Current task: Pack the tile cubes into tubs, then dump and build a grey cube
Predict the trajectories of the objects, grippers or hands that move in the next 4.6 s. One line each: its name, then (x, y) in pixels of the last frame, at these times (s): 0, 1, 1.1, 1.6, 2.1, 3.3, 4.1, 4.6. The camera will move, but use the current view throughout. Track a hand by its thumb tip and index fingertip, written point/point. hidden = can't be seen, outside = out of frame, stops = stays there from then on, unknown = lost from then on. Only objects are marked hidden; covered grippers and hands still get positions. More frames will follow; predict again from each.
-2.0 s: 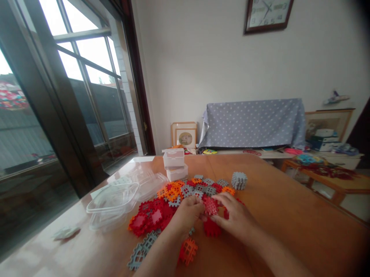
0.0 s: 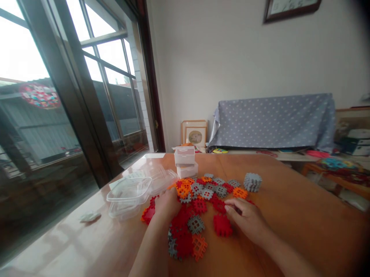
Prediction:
red plastic tile: hidden (187, 191) (191, 190) (216, 199) (221, 208) (221, 222) (221, 222) hidden
red plastic tile: hidden hidden hidden hidden hidden (182, 221) (201, 211) (213, 205)
left hand: (179, 203)/(178, 197) (186, 184)/(184, 182) (191, 185)/(189, 181) (211, 199)/(208, 194) (216, 204)/(213, 199) (185, 189)/(183, 189) (188, 216)/(188, 208) (223, 210)/(218, 207)
right hand: (228, 207)/(225, 207) (227, 207)/(224, 208) (227, 207)/(223, 206) (226, 212)/(224, 190) (227, 219)/(222, 202) (226, 222)/(222, 210) (225, 215)/(221, 209) (218, 223)/(214, 201)

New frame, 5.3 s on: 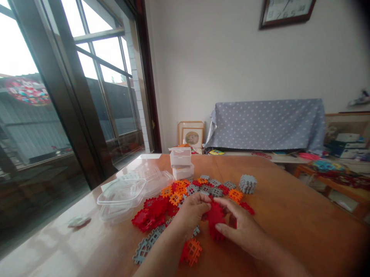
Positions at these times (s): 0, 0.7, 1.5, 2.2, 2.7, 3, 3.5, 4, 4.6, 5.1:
red plastic tile: (216, 213) (218, 219) (214, 225) (214, 225) (214, 225) (214, 225) (214, 225) hidden hidden hidden
red plastic tile: (184, 252) (184, 252) (184, 252) (175, 237) (182, 207) (197, 198) (209, 208) (218, 218) (216, 224) (216, 224)
left hand: (214, 207)/(210, 203) (205, 193)/(203, 197) (179, 181)/(178, 185) (173, 182)/(173, 185) (175, 181)/(174, 186) (189, 188)/(189, 190) (207, 203)/(205, 203) (205, 206)/(207, 207) (183, 195)/(186, 193) (185, 210)/(188, 203)
right hand: (219, 225)/(214, 202) (223, 227)/(221, 211) (214, 228)/(212, 215) (177, 246)/(171, 238) (184, 205)/(181, 207) (201, 195)/(197, 192) (215, 218)/(212, 195) (224, 230)/(219, 211) (223, 224)/(220, 208) (217, 200)/(215, 194)

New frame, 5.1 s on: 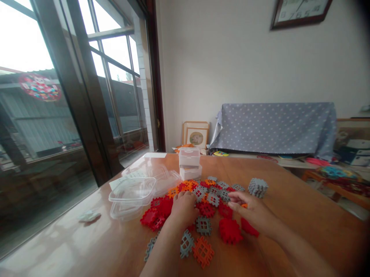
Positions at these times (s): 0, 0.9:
left hand: (196, 211)/(199, 204) (195, 204)/(195, 204)

